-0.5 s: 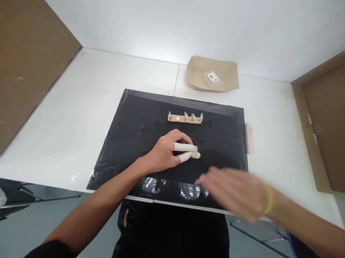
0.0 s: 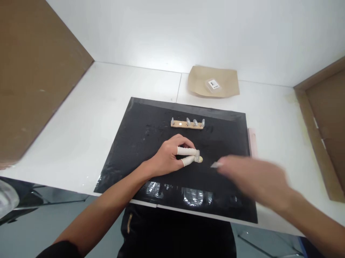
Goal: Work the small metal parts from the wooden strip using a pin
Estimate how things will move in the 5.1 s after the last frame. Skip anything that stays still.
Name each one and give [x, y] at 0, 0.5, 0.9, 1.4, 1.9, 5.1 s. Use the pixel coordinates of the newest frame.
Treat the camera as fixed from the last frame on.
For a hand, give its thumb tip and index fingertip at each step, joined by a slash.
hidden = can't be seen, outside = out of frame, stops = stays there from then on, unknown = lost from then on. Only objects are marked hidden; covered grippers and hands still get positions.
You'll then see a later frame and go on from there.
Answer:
thin white pin tool: [216, 165] [250, 137] [219, 158] [236, 143] hidden hidden
right hand: [216, 184]/[205, 178] [221, 189]/[214, 176] [215, 190]/[204, 184] [215, 185]/[202, 180] unknown

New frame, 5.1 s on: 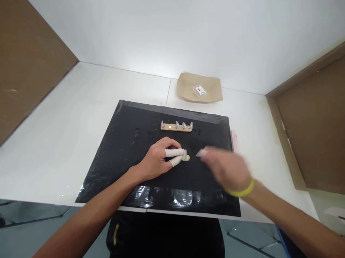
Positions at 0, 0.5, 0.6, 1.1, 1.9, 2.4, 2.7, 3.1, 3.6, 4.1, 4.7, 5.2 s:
thin white pin tool: hidden [190, 167] [183, 199] [182, 199] [206, 146] [208, 145] [195, 163] [183, 195] [183, 172] [183, 172] [185, 172] [193, 164]
small gray metal part: [185, 156] [185, 155] [185, 155] [184, 154] [185, 155] [186, 156] [188, 161] [184, 155] [170, 126] stops
left hand: [180, 154]/[185, 154] [182, 156]/[186, 155] [181, 154]/[185, 153] [180, 153]/[185, 153] [180, 154]/[184, 153] [181, 156]/[186, 156] [185, 160]/[187, 160] [181, 154]/[185, 155] [165, 129]/[168, 129] [167, 129]/[169, 127] [168, 140]/[174, 116] [133, 127]/[168, 116]

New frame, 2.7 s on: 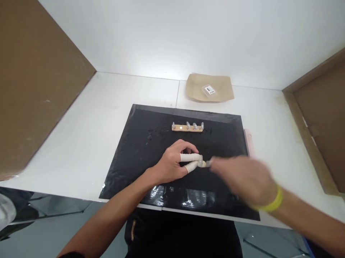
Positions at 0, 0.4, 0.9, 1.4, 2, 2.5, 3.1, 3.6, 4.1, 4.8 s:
thin white pin tool: [209, 163] [197, 194] [195, 172] [195, 172] [197, 172] [206, 164] [217, 155] [212, 161] [209, 162] [207, 163]
small gray metal part: [201, 161] [197, 155] [180, 127] stops
left hand: [197, 160]/[200, 160] [193, 154]/[198, 155] [176, 130]/[179, 130] [178, 130]/[179, 128] [182, 140]/[185, 117] [151, 129]/[180, 117] [135, 152]/[184, 124] [191, 138]/[187, 121] [186, 131]/[186, 129] [184, 129]/[186, 132]
right hand: [221, 183]/[207, 179] [211, 198]/[199, 191] [200, 172]/[198, 170] [200, 172]/[197, 170] [203, 171]/[198, 171] [211, 165]/[206, 162] [220, 157]/[217, 153] [216, 162]/[213, 160] [214, 163]/[211, 160] [211, 165]/[209, 162]

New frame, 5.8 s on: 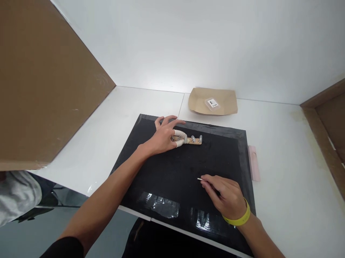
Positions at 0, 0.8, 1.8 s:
thin white pin tool: [201, 179] [201, 179] [204, 172]
small gray metal part: [186, 138] [180, 152] [191, 172]
left hand: [180, 139]/[182, 141] [180, 154]/[180, 155] [190, 173]/[193, 172]
right hand: [205, 181]/[201, 177] [206, 181]/[201, 178] [229, 162]/[224, 155]

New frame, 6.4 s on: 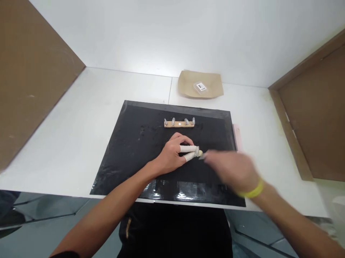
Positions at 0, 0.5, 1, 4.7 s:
thin white pin tool: [203, 156] [194, 166] [195, 166] [191, 193]
right hand: [216, 163]/[206, 164] [217, 162]/[210, 161] [214, 161]/[207, 163] [212, 177]/[202, 177]

